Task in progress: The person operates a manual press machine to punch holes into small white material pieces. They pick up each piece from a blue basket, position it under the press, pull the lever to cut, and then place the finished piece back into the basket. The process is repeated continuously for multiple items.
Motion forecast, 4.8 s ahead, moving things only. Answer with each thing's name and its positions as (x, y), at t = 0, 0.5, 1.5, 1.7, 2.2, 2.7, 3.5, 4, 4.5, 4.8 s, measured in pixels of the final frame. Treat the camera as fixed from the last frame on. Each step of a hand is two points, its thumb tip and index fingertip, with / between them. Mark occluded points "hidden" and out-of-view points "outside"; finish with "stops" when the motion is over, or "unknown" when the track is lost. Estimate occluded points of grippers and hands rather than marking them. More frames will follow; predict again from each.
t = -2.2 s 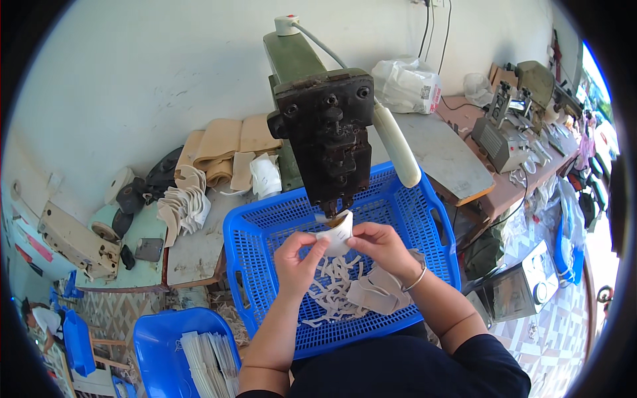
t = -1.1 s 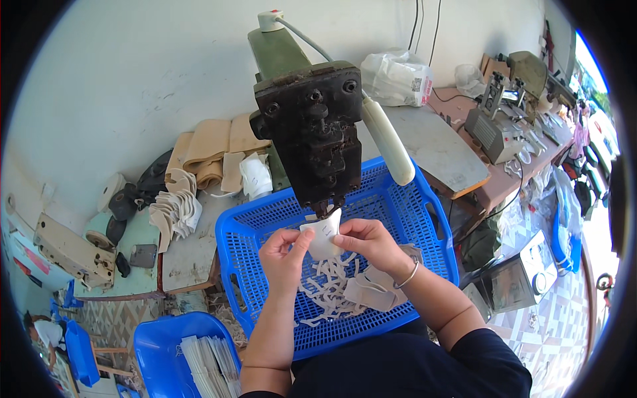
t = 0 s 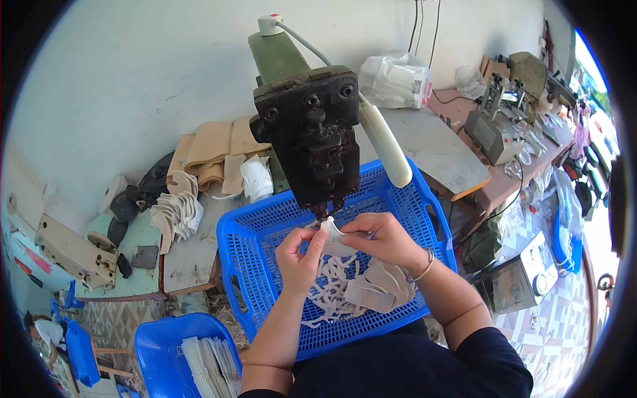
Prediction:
white and beige curved fabric piece: (336, 240) (342, 226) (342, 225) (342, 242) (333, 235) (319, 233) (333, 238) (331, 240) (340, 238) (349, 230)
left hand: (322, 233)/(321, 236) (329, 236)/(330, 237) (330, 238)/(330, 237) (318, 255)/(317, 248) (327, 243)/(319, 241) (314, 233)/(307, 232) (329, 242)/(320, 244) (324, 241)/(319, 244) (330, 232)/(328, 236) (335, 230)/(336, 235)
right hand: (348, 242)/(344, 233) (354, 226)/(352, 215) (349, 215)/(332, 192) (365, 234)/(350, 206) (337, 249)/(337, 244) (326, 240)/(319, 239) (340, 235)/(342, 238) (338, 235)/(340, 238) (348, 239)/(345, 239) (359, 220)/(357, 224)

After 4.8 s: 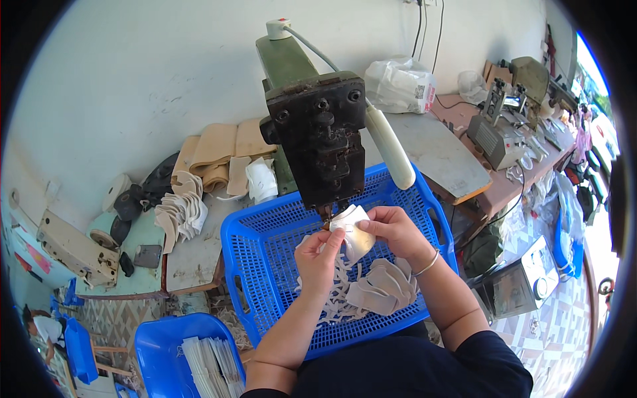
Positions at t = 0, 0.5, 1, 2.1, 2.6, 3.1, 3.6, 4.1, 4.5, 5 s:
white and beige curved fabric piece: (353, 232) (338, 236) (322, 243) (261, 180) stops
white and beige curved fabric piece: (371, 298) (371, 298) (371, 298) (372, 295) (351, 263) (347, 238) (339, 237) (319, 245) (337, 241) (343, 233)
left hand: (339, 232)/(339, 237) (318, 235)/(321, 237) (322, 255)/(319, 243) (309, 263)/(312, 261) (342, 262)/(340, 253) (336, 231)/(330, 237) (323, 233)/(318, 239) (304, 239)/(300, 243) (327, 235)/(323, 235) (326, 237)/(324, 238)
right hand: (362, 222)/(361, 227) (345, 231)/(345, 233) (333, 240)/(334, 242) (361, 285)/(353, 279) (373, 257)/(372, 247) (358, 246)/(352, 246) (348, 244)/(343, 245) (328, 253)/(326, 252) (349, 249)/(348, 242) (356, 240)/(354, 230)

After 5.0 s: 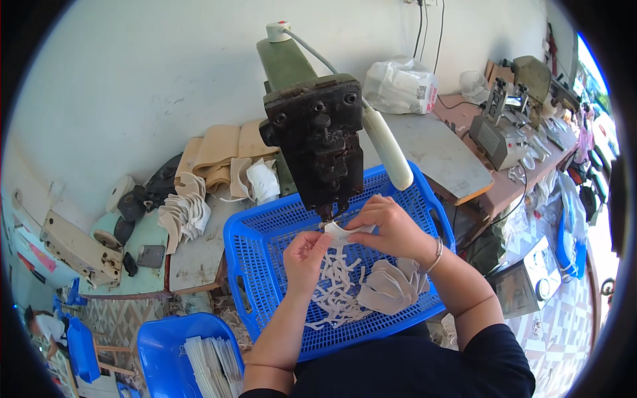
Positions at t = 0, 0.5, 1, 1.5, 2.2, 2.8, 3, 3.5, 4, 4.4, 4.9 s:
white and beige curved fabric piece: (343, 234) (344, 247) (338, 237) (327, 238) (328, 237) (338, 239) (341, 238) (339, 241) (350, 234) (347, 231) (326, 243)
left hand: (327, 238)/(325, 239) (319, 255)/(318, 247) (338, 244)/(327, 240) (325, 239)/(314, 237) (327, 238)/(318, 238) (331, 239)/(328, 239) (335, 236)/(332, 238) (330, 238)/(329, 239) (343, 236)/(341, 244) (337, 236)/(338, 242) (318, 249)/(317, 243)
right hand: (357, 241)/(355, 231) (371, 217)/(371, 197) (345, 247)/(343, 245) (333, 243)/(332, 245) (336, 240)/(335, 241) (341, 235)/(343, 238) (345, 238)/(343, 238) (344, 246)/(338, 242) (360, 227)/(357, 230) (354, 222)/(354, 224) (334, 236)/(346, 233)

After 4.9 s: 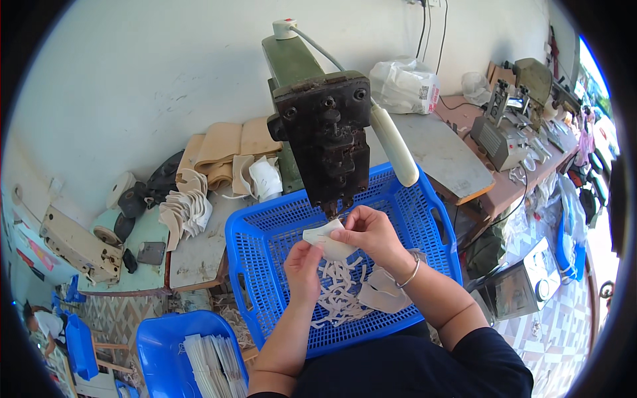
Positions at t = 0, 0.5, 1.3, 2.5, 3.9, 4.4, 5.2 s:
white and beige curved fabric piece: (329, 240) (245, 159) (265, 178) stops
white and beige curved fabric piece: (380, 297) (372, 297) (345, 255) (351, 234) (345, 231) (348, 230) (326, 240)
left hand: (321, 247)/(320, 240) (237, 164)/(239, 161) (342, 255)/(344, 248) (340, 228)/(340, 234) (338, 236)/(331, 244) (338, 228)/(334, 243) (317, 250)/(312, 250)
right hand: (337, 233)/(348, 231) (373, 303)/(372, 292) (357, 264)/(357, 255) (359, 239)/(356, 239) (353, 240)/(349, 236) (357, 228)/(353, 231) (336, 253)/(333, 248)

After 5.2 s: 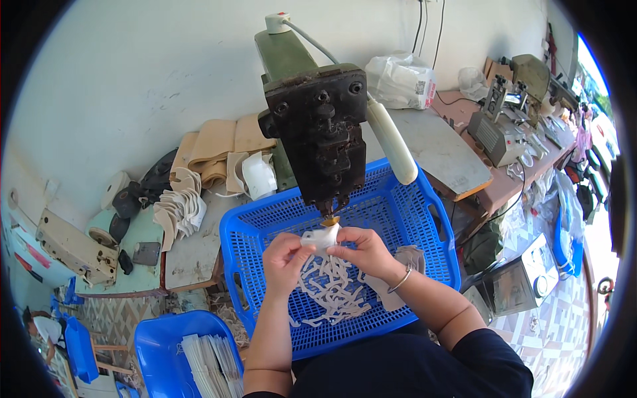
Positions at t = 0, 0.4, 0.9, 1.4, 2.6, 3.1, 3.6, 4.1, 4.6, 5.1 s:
white and beige curved fabric piece: (321, 239) (329, 252) (331, 256) (329, 290) (339, 239) (337, 232) (343, 221) (348, 219) (351, 223) (365, 219)
left hand: (313, 249)/(307, 249) (317, 280)/(326, 278) (322, 288)/(327, 283) (315, 313)/(311, 313) (336, 231)/(328, 233) (330, 229)/(322, 233) (332, 230)/(329, 232) (337, 229)/(335, 232) (328, 239)/(328, 237) (329, 239)/(327, 236)
right hand: (332, 251)/(329, 246) (352, 267)/(338, 265) (353, 273)/(339, 268) (344, 303)/(328, 304) (348, 247)/(350, 237) (348, 241)/(347, 231) (352, 229)/(350, 219) (354, 224)/(354, 210) (364, 202)/(363, 164) (385, 196)/(374, 181)

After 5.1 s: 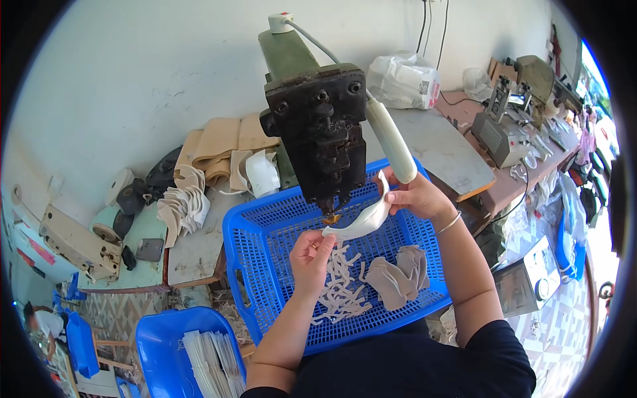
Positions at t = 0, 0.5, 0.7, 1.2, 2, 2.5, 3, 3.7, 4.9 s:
white and beige curved fabric piece: (366, 219) (370, 205) (368, 203) (364, 205) (328, 229) (327, 233) (340, 232) (351, 226) (324, 238)
left hand: (331, 238)/(329, 235) (343, 226)/(340, 232) (341, 225)/(339, 230) (332, 229)/(330, 235) (329, 227)/(314, 224) (326, 230)/(312, 229) (332, 233)/(324, 241) (343, 231)/(341, 235) (326, 251)/(324, 241)
right hand: (386, 196)/(376, 181) (389, 171)/(380, 155) (387, 168)/(380, 156) (382, 174)/(375, 165) (340, 231)/(337, 229) (338, 232)/(336, 230) (342, 244)/(334, 241) (362, 223)/(357, 222) (337, 235)/(336, 233)

